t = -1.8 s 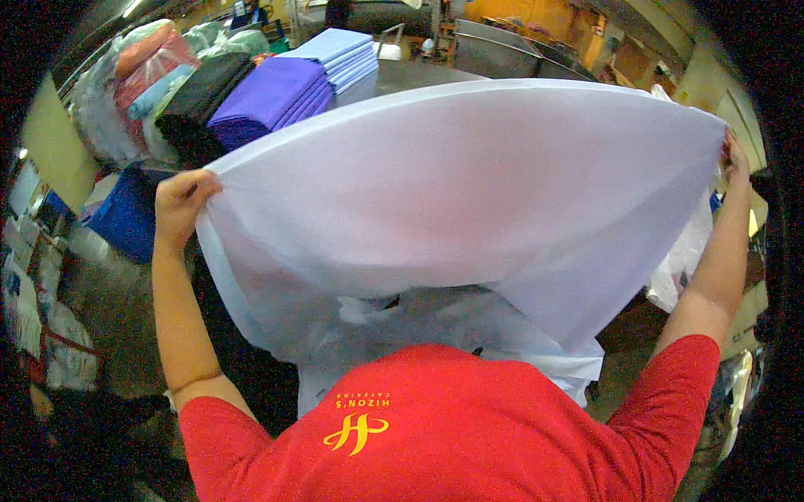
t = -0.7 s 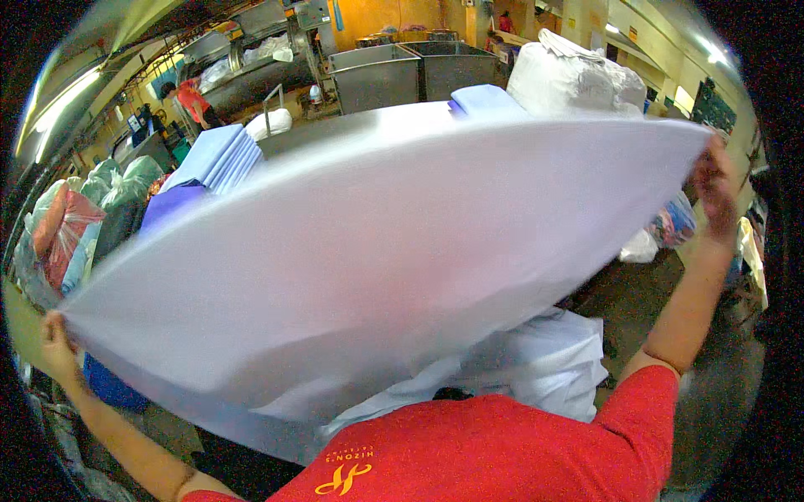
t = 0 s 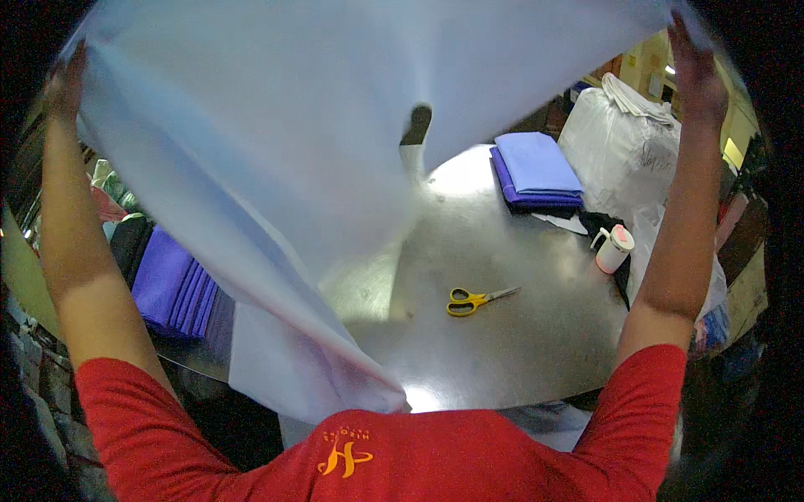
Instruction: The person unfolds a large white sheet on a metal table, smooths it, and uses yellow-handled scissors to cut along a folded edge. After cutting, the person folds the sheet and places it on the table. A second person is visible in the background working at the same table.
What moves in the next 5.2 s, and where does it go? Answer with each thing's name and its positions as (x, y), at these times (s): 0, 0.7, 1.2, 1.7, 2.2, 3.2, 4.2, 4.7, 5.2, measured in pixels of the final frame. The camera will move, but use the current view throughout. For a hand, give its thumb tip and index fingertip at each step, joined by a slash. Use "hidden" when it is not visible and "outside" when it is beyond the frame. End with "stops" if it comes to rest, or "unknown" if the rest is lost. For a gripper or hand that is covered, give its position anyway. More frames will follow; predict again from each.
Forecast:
large white sheet: (301, 163) (344, 261) (338, 279) (341, 280) (346, 279) (359, 257) (351, 263) (352, 272) (348, 271)
yellow-handled scissors: (480, 299) (480, 299) (480, 299) (478, 308) (544, 331) stops
left hand: (78, 52)/(79, 45) (185, 281)/(182, 280) (355, 275)/(360, 256) (403, 333)/(408, 307) (403, 333)/(406, 312) (453, 272)/(451, 252) (451, 274)/(449, 253) (450, 282)/(449, 261) (438, 300)/(445, 281)
right hand: (694, 41)/(685, 30) (478, 323)/(478, 320) (455, 348)/(456, 345) (463, 315)/(468, 302) (433, 332)/(436, 313) (410, 343)/(428, 318) (420, 349)/(439, 325) (443, 368)/(454, 352) (406, 327)/(435, 307)

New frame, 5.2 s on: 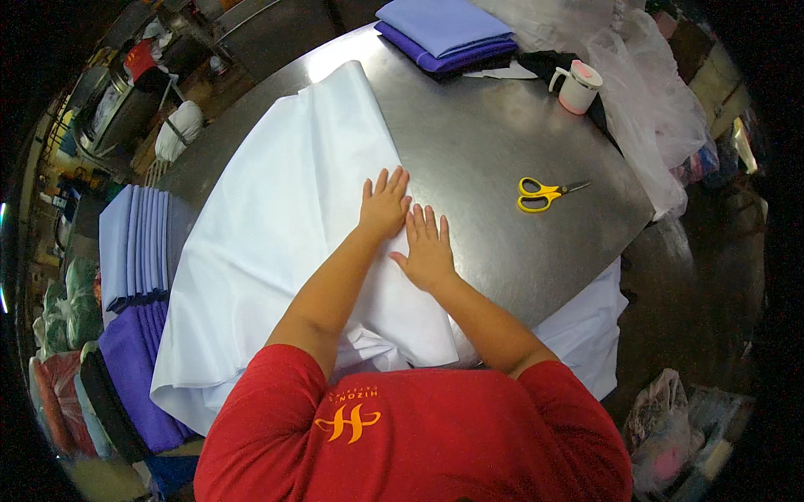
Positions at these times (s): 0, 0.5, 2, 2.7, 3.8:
large white sheet: (289, 226) (291, 211) (344, 194) (291, 209) (301, 242)
yellow-handled scissors: (553, 192) (553, 192) (553, 192) (553, 192) (512, 246)
left hand: (407, 199)/(403, 173) (401, 146)/(392, 128) (373, 96)/(363, 72) (402, 157)/(397, 135) (438, 270)/(434, 262)
right hand: (392, 251)/(412, 211) (392, 256)/(410, 218) (395, 265)/(409, 224) (433, 319)/(437, 282) (525, 261)/(533, 247)

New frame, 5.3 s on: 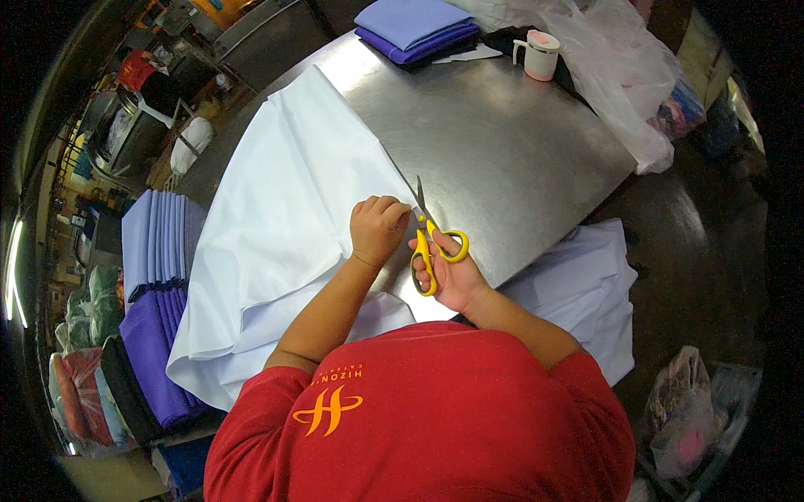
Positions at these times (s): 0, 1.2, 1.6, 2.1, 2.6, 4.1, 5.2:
yellow-handled scissors: (427, 231) (425, 238) (421, 230) (422, 201) (414, 191) (406, 149) (401, 137)
left hand: (404, 213)/(406, 209) (405, 218)/(406, 213) (404, 223)/(405, 219) (400, 236)/(398, 233) (370, 187)/(365, 181) (375, 218)/(381, 214) (376, 163)/(374, 163)
right hand: (437, 228)/(415, 245) (436, 234)/(413, 251) (431, 226)/(416, 241) (431, 193)/(420, 210) (424, 185)/(414, 200) (409, 144)/(401, 159) (405, 128)/(398, 142)

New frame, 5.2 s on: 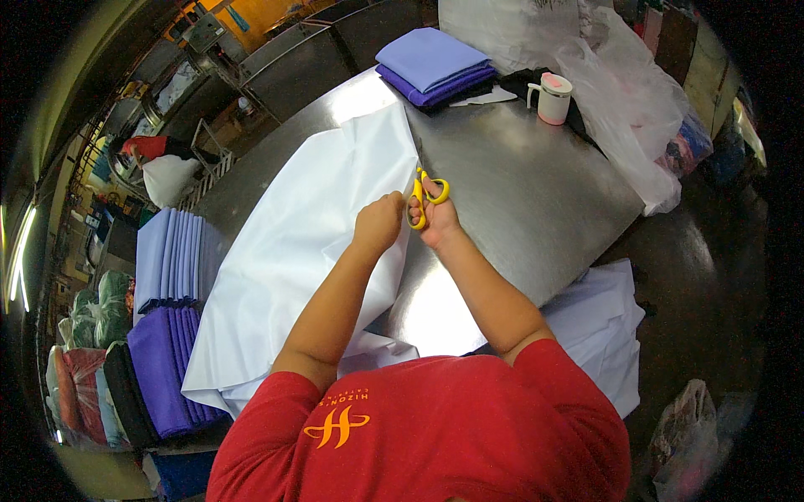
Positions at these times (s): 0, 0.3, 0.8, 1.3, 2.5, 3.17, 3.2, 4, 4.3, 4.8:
large white sheet: (308, 245) (309, 245) (309, 242) (309, 246) (323, 241) (360, 264) (359, 265) (350, 254) (358, 247) (341, 242)
yellow-handled scissors: (422, 183) (423, 182) (432, 167) (443, 162) (422, 153) (422, 172) (420, 172) (404, 203) (412, 207) (417, 197)
left hand: (397, 208)/(395, 207) (400, 210)/(399, 209) (399, 239)/(399, 236) (381, 288)/(381, 281) (422, 151)/(414, 139) (350, 103)/(345, 96) (344, 91)/(340, 86) (396, 65)/(418, 92) (416, 81)/(441, 117) (312, 43)/(316, 32)
right hand: (426, 175)/(419, 188) (428, 174)/(419, 188) (435, 158)/(426, 170) (446, 156)/(438, 168) (423, 154)/(419, 165) (435, 184)/(423, 182) (433, 189)/(421, 185) (429, 234)/(409, 209) (445, 242)/(416, 215) (450, 237)/(418, 204)

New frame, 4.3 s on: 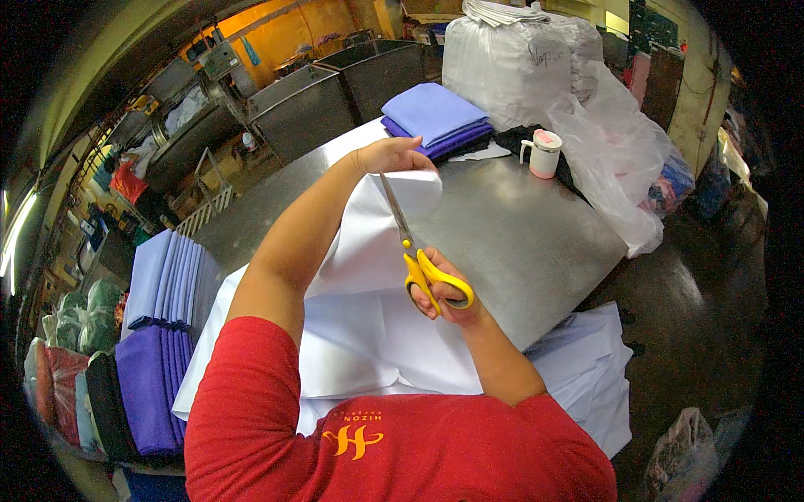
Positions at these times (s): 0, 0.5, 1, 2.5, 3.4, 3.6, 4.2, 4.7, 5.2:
large white sheet: (358, 289) (344, 282) (326, 289) (323, 299) (324, 300) (323, 300) (326, 304) stops
yellow-handled scissors: (412, 254) (417, 244) (398, 249) (392, 238) (388, 235) (387, 234) (387, 226) (386, 228) (385, 221)
left hand: (420, 139)/(440, 173) (335, 96)/(338, 85) (293, 90)/(291, 79) (277, 86)/(278, 71) (281, 92)/(283, 78) (278, 90)/(277, 74) (284, 94)/(287, 81) (282, 94)/(283, 81) (293, 101)/(290, 92)
right hand: (441, 285)/(414, 261) (446, 280)/(417, 251) (426, 287)/(399, 256) (426, 285)/(392, 243) (424, 282)/(390, 239) (420, 277)/(387, 238) (422, 268)/(389, 231) (413, 271)/(390, 234) (416, 263)/(388, 226)

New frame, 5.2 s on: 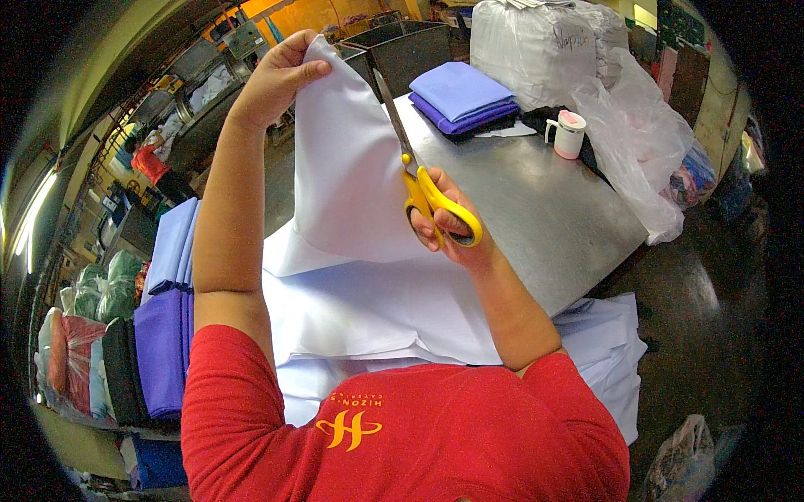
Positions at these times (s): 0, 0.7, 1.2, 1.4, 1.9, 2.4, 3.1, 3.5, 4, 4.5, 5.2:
large white sheet: (352, 257) (351, 258) (353, 259) (352, 260) (354, 263) (354, 265) (358, 268) (357, 267) (362, 271) (380, 272) (351, 290)
yellow-handled scissors: (413, 173) (410, 174) (408, 175) (407, 175) (404, 177) (407, 174) (410, 173) (407, 175) (408, 172) (455, 137) (526, 218)
left hand: (328, 62)/(325, 56) (339, 76)/(337, 67) (345, 81)/(343, 73) (345, 85)/(341, 76) (350, 100)/(347, 90) (354, 104)/(349, 89) (371, 121)/(371, 81) (372, 133)/(374, 85) (378, 148)/(388, 95) (374, 136)/(385, 99) (389, 360)/(399, 342)
right hand: (442, 212)/(415, 181) (446, 212)/(413, 183) (442, 214)/(409, 178) (443, 213)/(406, 178) (439, 220)/(407, 188) (442, 216)/(405, 179) (451, 215)/(406, 177) (440, 216)/(404, 181) (438, 211)/(404, 178) (462, 184)/(451, 142) (532, 229)/(530, 217)

